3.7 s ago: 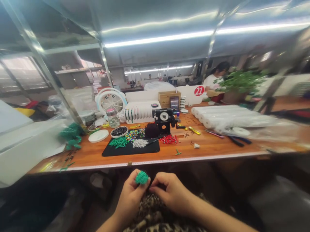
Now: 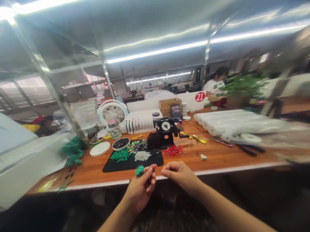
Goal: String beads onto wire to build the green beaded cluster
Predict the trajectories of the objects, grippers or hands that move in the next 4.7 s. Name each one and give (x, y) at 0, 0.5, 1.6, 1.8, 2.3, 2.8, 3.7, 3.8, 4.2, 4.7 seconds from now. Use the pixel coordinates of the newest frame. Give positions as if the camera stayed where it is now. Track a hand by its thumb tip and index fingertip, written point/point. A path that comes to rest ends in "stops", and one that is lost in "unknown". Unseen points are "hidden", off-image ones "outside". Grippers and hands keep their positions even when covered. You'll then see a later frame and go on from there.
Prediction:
green beaded cluster: (139, 171) (142, 170) (142, 174) (145, 180) (143, 173) (151, 169) stops
left hand: (152, 169)/(153, 166) (150, 166)/(152, 175) (152, 169)/(154, 178) (156, 173)/(156, 178) (157, 168)/(158, 173) (161, 171)/(160, 173) (159, 171)/(155, 176) stops
right hand: (161, 172)/(162, 177) (156, 179)/(158, 185) (156, 176)/(158, 181) (156, 175)/(159, 185) (162, 170)/(165, 181) (164, 168)/(164, 173) (161, 179)/(161, 183) (161, 182)/(161, 185) (160, 184)/(161, 185) (161, 181)/(162, 182)

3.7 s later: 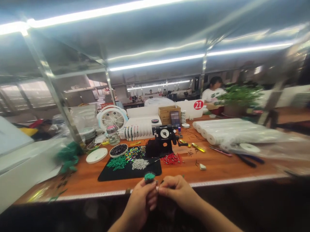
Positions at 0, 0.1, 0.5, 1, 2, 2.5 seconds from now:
left hand: (158, 181)/(153, 186) (158, 182)/(153, 186) (158, 182)/(152, 186) (157, 182)/(152, 186) (151, 180)/(148, 186) unknown
right hand: (159, 191)/(159, 195) (159, 194)/(159, 197) (159, 196)/(159, 197) (159, 192)/(160, 194) (159, 189)/(164, 197) (170, 178)/(172, 184)

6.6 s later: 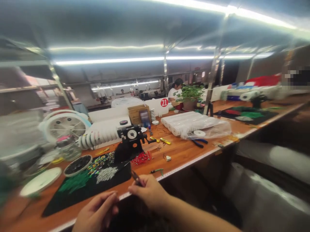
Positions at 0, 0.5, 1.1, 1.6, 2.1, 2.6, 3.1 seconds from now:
red-handled pliers: (138, 180) (137, 186) (127, 208) (140, 187) (186, 154) stops
right hand: (128, 188)/(135, 192) (133, 187)/(139, 195) (133, 195)/(135, 222) (148, 174)/(149, 191) (147, 185)/(142, 170) (136, 180)/(139, 184) (137, 179)/(140, 184)

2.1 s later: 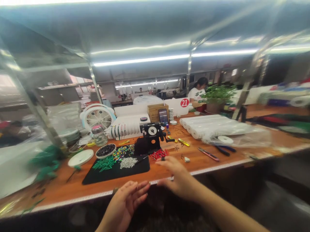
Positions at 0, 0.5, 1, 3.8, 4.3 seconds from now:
left hand: (138, 183)/(135, 186) (93, 148)/(93, 150) (82, 142)/(82, 144) (128, 184)/(128, 193) (152, 200)/(147, 212)
right hand: (165, 176)/(161, 162) (154, 170)/(157, 174) (155, 170)/(158, 174) (159, 195)/(159, 199) (161, 188)/(159, 178)

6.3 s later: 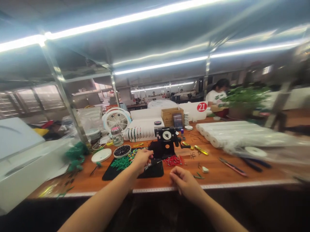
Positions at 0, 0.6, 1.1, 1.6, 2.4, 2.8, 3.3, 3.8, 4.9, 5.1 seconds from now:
thin brown wire: (157, 162) (169, 182) (165, 180) (166, 186) (163, 179) (163, 179) (163, 179) (163, 179) hidden hidden
left hand: (153, 151)/(152, 156) (170, 188)/(171, 188) (174, 192)/(174, 199) (162, 178)/(163, 187) (165, 180)/(164, 192) (166, 181)/(165, 192) (165, 180)/(165, 189) (166, 181)/(164, 191) (165, 180)/(165, 188) (165, 181)/(165, 188)
right hand: (169, 172)/(171, 178) (167, 174)/(167, 180) (165, 182)/(168, 189) (166, 181)/(169, 189) (166, 180)/(170, 191) stops

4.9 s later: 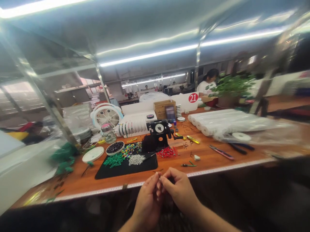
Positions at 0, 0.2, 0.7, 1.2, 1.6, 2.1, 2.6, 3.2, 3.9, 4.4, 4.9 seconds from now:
thin brown wire: hidden hidden hidden hidden hidden (160, 170) (145, 175) (148, 173) (153, 165) (165, 163) (162, 169)
left hand: (158, 174)/(159, 182) (158, 175)/(159, 182) (163, 171)/(164, 180) (168, 159)/(170, 167) (171, 163)/(171, 165) (166, 171)/(166, 171) (161, 168)/(161, 171) (163, 167)/(163, 170) (166, 163)/(167, 168) (163, 160)/(164, 167) (150, 165)/(151, 165)
right hand: (159, 176)/(164, 184) (160, 176)/(164, 185) (162, 168)/(166, 180) (169, 158)/(171, 169) (169, 161)/(171, 168) (166, 167)/(169, 173) (166, 171)/(166, 175) (169, 169)/(170, 174) (173, 166)/(173, 169) (172, 167)/(172, 171) (174, 170)/(176, 175)

